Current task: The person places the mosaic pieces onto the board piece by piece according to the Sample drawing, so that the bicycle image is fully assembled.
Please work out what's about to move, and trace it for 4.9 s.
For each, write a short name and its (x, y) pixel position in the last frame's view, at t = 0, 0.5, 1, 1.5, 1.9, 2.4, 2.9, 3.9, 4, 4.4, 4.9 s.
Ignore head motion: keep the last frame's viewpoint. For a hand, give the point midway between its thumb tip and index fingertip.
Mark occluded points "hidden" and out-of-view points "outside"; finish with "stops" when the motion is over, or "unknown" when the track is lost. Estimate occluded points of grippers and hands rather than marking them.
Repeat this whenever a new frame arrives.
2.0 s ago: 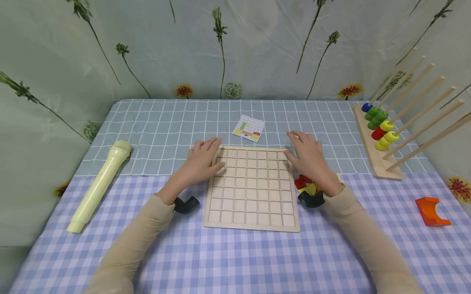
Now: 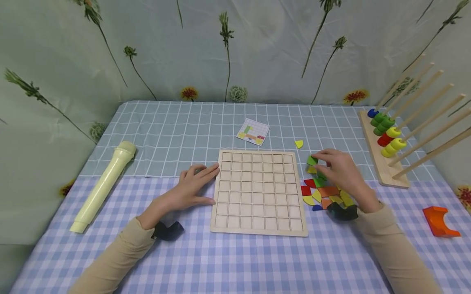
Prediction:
green square mosaic tile: (311, 162) (282, 166) (257, 171) (243, 175) (238, 175) stops
right hand: (312, 162) (281, 166) (255, 172) (241, 175) (234, 175) (233, 175) (261, 171) (315, 171) (318, 171) (325, 173) (325, 175)

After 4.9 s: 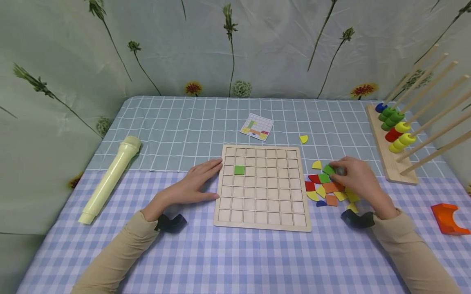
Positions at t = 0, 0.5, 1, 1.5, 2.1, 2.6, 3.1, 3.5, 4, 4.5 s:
green square mosaic tile: (329, 170) (327, 167) (303, 169) (276, 176) (251, 179) (242, 180) stops
right hand: (330, 171) (329, 168) (304, 171) (277, 176) (251, 179) (242, 179) (237, 180) (247, 179) (272, 178) (302, 174)

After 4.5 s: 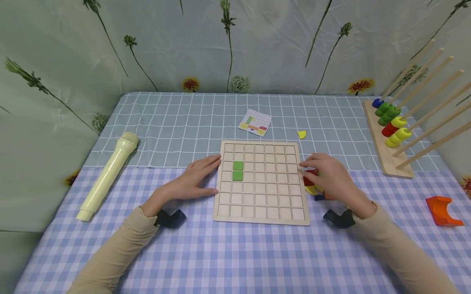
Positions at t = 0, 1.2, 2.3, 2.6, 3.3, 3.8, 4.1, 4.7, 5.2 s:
green square mosaic tile: hidden (321, 172) (320, 174) (302, 173) (263, 177) (242, 183) (238, 187) stops
right hand: (301, 170) (321, 172) (319, 172) (302, 171) (261, 174) (239, 181) (235, 184) (235, 187) (244, 177)

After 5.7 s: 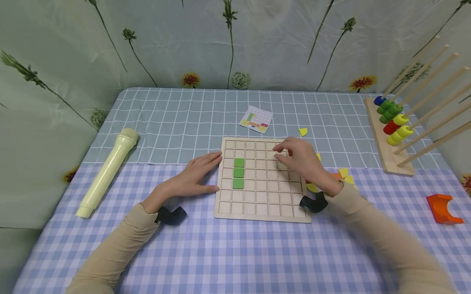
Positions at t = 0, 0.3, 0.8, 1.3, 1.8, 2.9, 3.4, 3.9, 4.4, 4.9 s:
yellow quarter-circle mosaic tile: (303, 131) (303, 132) (303, 132) (303, 131) (301, 132) (295, 144) (279, 153) (264, 160) (254, 162) (249, 164)
right hand: (273, 153) (287, 141) (303, 131) (306, 130) (301, 131) (292, 142) (276, 153) (260, 160) (249, 162) (245, 164)

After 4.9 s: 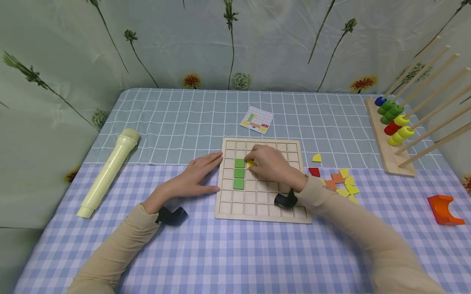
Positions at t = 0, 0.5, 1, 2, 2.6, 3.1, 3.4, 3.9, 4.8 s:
yellow quarter-circle mosaic tile: (317, 158) (317, 158) (317, 158) (317, 158) (317, 158) (316, 159) (314, 157) (300, 162) (258, 180)
right hand: (246, 164) (246, 164) (257, 159) (316, 161) (318, 158) (317, 159) (315, 159) (300, 163) (257, 183)

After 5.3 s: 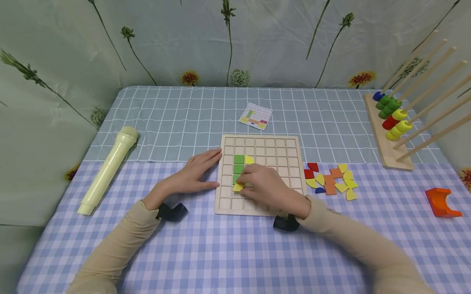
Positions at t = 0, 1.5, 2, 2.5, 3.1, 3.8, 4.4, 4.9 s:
yellow quarter-circle mosaic tile: (238, 187) (226, 191) stops
yellow quarter-circle mosaic tile: (311, 183) (311, 183) (311, 183) (311, 183) (311, 183) (310, 185) (308, 185) (277, 189)
right hand: (236, 188) (232, 191) (260, 187) (291, 188) (310, 185) (309, 187) (306, 188) (275, 192)

